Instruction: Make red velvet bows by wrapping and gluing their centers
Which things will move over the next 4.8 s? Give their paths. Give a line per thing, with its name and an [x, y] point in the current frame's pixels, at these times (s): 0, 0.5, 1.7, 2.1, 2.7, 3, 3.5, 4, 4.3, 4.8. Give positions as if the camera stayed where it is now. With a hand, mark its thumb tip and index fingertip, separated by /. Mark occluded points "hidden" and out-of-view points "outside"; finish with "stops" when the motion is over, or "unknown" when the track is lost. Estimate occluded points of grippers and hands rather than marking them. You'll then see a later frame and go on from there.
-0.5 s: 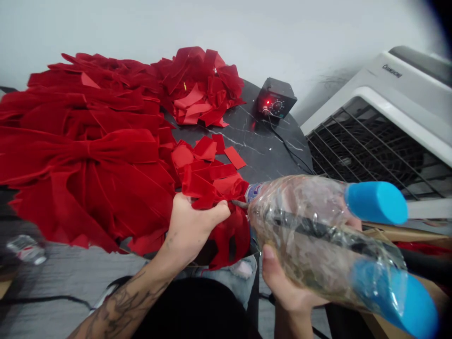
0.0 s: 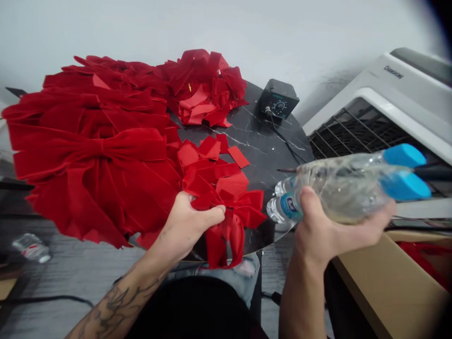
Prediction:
red velvet bow: [226, 211] [216, 220] [238, 207] [276, 113] hidden hidden hidden hidden hidden hidden
short red velvet strip: hidden hidden hidden hidden hidden hidden hidden [222, 193] [213, 195] [238, 196]
heating tool taped between two water bottles: [343, 190] [329, 180] stops
left hand: [225, 205]/[215, 204] [213, 227]/[206, 225] [189, 265]/[211, 217] unknown
right hand: [305, 185]/[372, 176] [235, 236]/[248, 213] unknown

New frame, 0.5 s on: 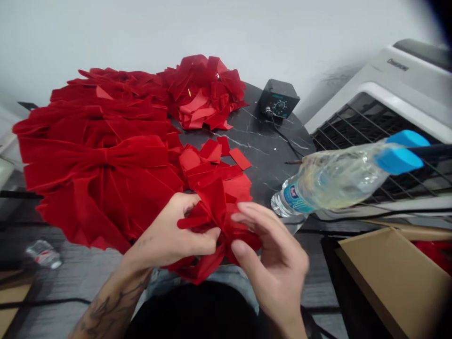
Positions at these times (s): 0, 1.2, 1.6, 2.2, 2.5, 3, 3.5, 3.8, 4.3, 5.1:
red velvet bow: [220, 226] [242, 213] [275, 119] hidden hidden hidden hidden hidden hidden hidden
red velvet bow: hidden hidden hidden hidden hidden hidden hidden hidden outside [205, 198]
short red velvet strip: hidden hidden hidden hidden hidden hidden [226, 198] [217, 201] [242, 200] [247, 225]
left hand: [218, 234]/[210, 231] [194, 274]/[216, 223] unknown

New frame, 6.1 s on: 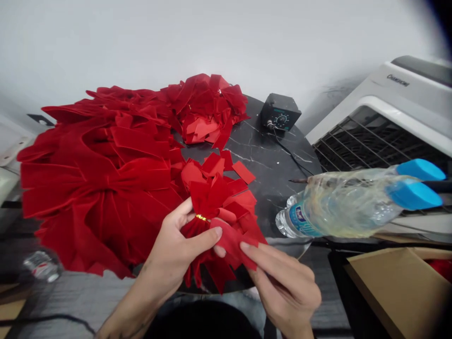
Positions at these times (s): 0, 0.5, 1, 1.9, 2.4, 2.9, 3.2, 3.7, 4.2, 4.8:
red velvet bow: [206, 220] [209, 217] [205, 218] [226, 244] [222, 237] [225, 228] [229, 228] [237, 228] [236, 232] [230, 236]
short red velvet strip: [233, 242] [239, 229] [239, 234] [227, 248] [225, 233] [228, 226] [232, 228] [240, 232] [239, 237] [237, 243]
left hand: [231, 228]/[225, 210] [238, 243]/[228, 206] [233, 223]/[218, 210] [225, 244]/[237, 264] [217, 225]/[211, 229] [221, 222]/[213, 222] [223, 224]/[215, 228] [227, 228]/[229, 224] [234, 240]/[227, 232] [236, 246]/[234, 235]
right hand: [252, 258]/[247, 244] [253, 239]/[258, 240] [252, 241]/[263, 235] [242, 252]/[243, 244] [236, 242]/[237, 238] [243, 232]/[242, 230] [245, 232]/[246, 234] [245, 237]/[247, 238] [240, 240]/[241, 250] [235, 242]/[237, 247]

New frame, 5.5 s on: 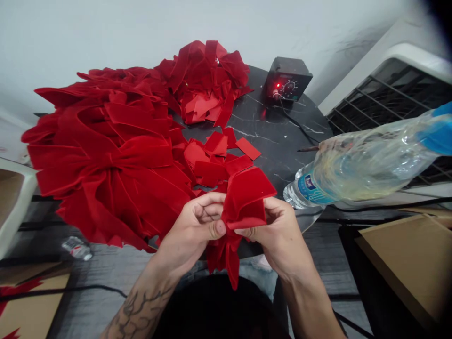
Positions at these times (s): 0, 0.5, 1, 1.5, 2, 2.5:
red velvet bow: [237, 217] [257, 210] [234, 208] [237, 226] [247, 230] [236, 206]
left hand: [236, 228]/[236, 201] [202, 203]/[216, 179] [245, 216]/[245, 211] [252, 237]/[249, 207] [258, 233]/[249, 233] [238, 192]/[233, 201]
right hand: [229, 234]/[240, 212] [253, 208]/[248, 198] [236, 205]/[243, 203] [249, 209]/[236, 203] [253, 227]/[266, 227] unknown

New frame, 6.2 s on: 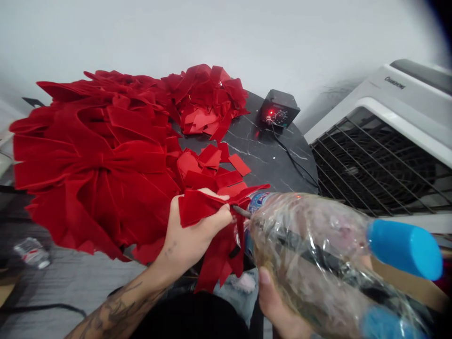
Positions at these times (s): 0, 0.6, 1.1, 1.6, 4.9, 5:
red velvet bow: [220, 218] [221, 222] [215, 226] [212, 229] hidden hidden
heating tool taped between two water bottles: hidden hidden [339, 198] [330, 198] stops
left hand: [230, 205]/[223, 217] [234, 212]/[232, 211] [215, 215]/[220, 219] [216, 217]/[213, 195] [113, 254]/[157, 260] [124, 250]/[157, 244]

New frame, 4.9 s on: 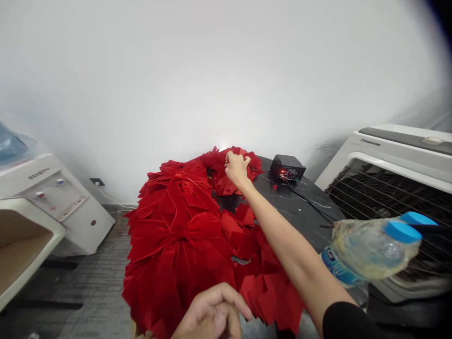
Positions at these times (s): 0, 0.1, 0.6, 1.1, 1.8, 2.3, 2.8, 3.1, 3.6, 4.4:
red velvet bow: hidden [220, 161] [274, 289] [220, 313] [249, 281] [263, 287] [266, 285] [262, 276] [250, 279] [251, 292]
short red velvet strip: hidden hidden hidden [298, 285] [300, 280] [301, 304] [297, 290] [313, 282] [297, 288] [292, 316]
left hand: [224, 309]/[250, 322] [231, 305]/[243, 304] [263, 335]/[268, 307] [239, 317]/[228, 313] [276, 286]/[258, 284] [289, 300]/[272, 277] [299, 309]/[279, 272] [280, 276]/[274, 273] [273, 283]/[265, 275] [286, 309]/[267, 286]
right hand: [221, 164]/[225, 159] [230, 160]/[229, 156] outside [306, 301]/[299, 279] [311, 283]/[310, 268] [313, 279]/[312, 270] [310, 268]/[309, 265] [325, 264]/[327, 264] [320, 271]/[318, 269] [305, 338]/[304, 323]

